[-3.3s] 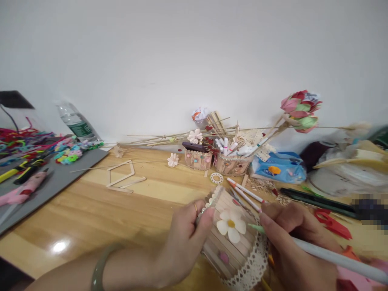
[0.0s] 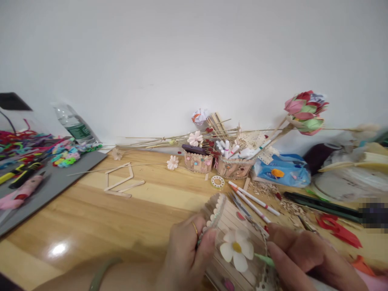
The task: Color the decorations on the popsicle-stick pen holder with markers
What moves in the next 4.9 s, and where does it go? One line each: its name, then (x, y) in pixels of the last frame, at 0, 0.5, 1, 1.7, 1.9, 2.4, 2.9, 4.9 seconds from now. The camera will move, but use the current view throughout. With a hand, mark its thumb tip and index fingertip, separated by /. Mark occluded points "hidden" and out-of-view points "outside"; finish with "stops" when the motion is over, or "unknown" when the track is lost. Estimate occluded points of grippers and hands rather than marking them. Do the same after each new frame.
popsicle-stick pen holder with lace and white flower: (238, 247) (246, 253) (227, 234) (222, 245) (222, 244) (222, 245) (222, 246) (218, 244)
white double-ended marker with green and purple tips: hidden (355, 254) (356, 270) (344, 274) (342, 277) (340, 276) (336, 275) (325, 285)
left hand: (210, 227)/(204, 249) (227, 229)/(238, 253) (234, 261)/(240, 237) outside/(258, 230) outside/(251, 227) unknown

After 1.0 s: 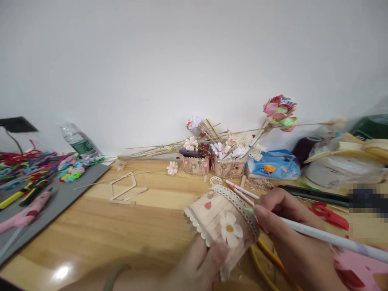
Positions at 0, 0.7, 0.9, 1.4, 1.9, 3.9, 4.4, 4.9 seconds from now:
popsicle-stick pen holder with lace and white flower: (222, 224) (219, 234) (219, 234) (219, 234) (218, 235) (216, 234) (216, 234) (222, 239)
white double-ended marker with green and purple tips: (315, 233) (312, 240) (310, 242) (308, 242) (306, 242) (297, 250) (300, 253) (301, 246)
left hand: (227, 243)/(235, 227) (247, 285)/(249, 218) (251, 288)/(243, 216) unknown
right hand: (254, 205)/(266, 216) (245, 216)/(272, 240) (244, 216)/(270, 240) (245, 217)/(270, 240) (244, 218)/(270, 242) (247, 221)/(273, 250) (245, 224)/(270, 254) (246, 217)/(271, 242)

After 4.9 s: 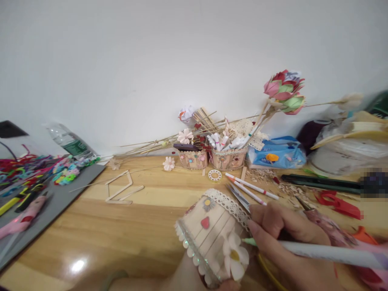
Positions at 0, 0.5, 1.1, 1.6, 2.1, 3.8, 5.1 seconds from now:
popsicle-stick pen holder with lace and white flower: (221, 241) (230, 249) (229, 248) (232, 248) (214, 227) (213, 199) (212, 195)
white double-ended marker with green and purple tips: (315, 251) (323, 261) (320, 259) (324, 253) (311, 214) (311, 215) outside
right hand: (248, 216)/(277, 246) (246, 221)/(273, 253) (245, 222)/(271, 256) (250, 212)/(275, 241) (273, 189)/(271, 204) (262, 187)/(273, 217) (263, 260)/outside

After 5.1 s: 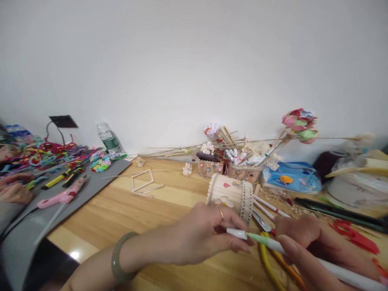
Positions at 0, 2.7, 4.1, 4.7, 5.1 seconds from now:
popsicle-stick pen holder with lace and white flower: (230, 198) (230, 198) (233, 218) (249, 244) (248, 243)
white double-ended marker with green and purple tips: (318, 264) hidden (385, 193) (332, 243) (313, 247)
left hand: (250, 251)/(250, 241) (190, 202)/(196, 209) (220, 192)/(220, 195) (228, 213)/(235, 222) (229, 213)/(234, 225)

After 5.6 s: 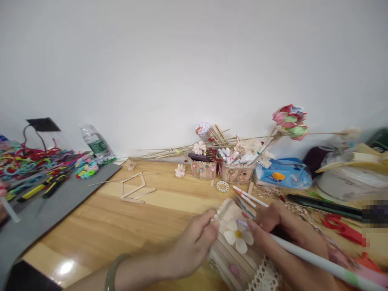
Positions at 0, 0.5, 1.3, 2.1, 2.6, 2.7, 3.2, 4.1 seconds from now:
popsicle-stick pen holder with lace and white flower: (241, 250) (243, 250) (243, 251) (241, 252) (236, 262) stops
white double-ended marker with green and purple tips: (305, 255) (318, 260) (320, 258) (318, 248) (304, 237) (305, 238) (291, 230) (291, 233)
left hand: (220, 219)/(227, 232) (221, 220)/(230, 230) (220, 220)/(232, 222) (217, 218)/(226, 226) (222, 218)/(213, 234) stops
right hand: (250, 220)/(269, 242) (250, 221)/(270, 242) (256, 219)/(275, 241) (256, 212)/(273, 232) (249, 213)/(269, 233) (248, 214)/(268, 234) (247, 214)/(265, 233) (249, 217)/(264, 235)

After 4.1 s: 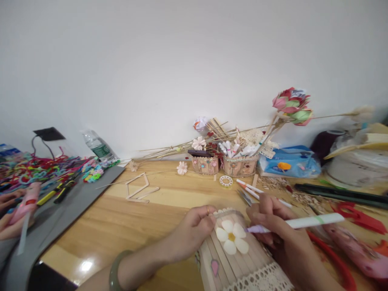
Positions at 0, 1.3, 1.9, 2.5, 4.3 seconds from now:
popsicle-stick pen holder with lace and white flower: (238, 255) (237, 246) (237, 245) (236, 245) (237, 241)
white double-ended marker with green and purple tips: (297, 224) (319, 233) (304, 243) (300, 242) hidden
left hand: (223, 213)/(215, 229) (221, 210)/(215, 224) (217, 211)/(218, 223) (217, 210)/(218, 223) (216, 229)/(225, 246)
right hand: (251, 210)/(269, 228) (263, 208)/(283, 228) (251, 215)/(273, 235) (251, 216)/(273, 237) unknown

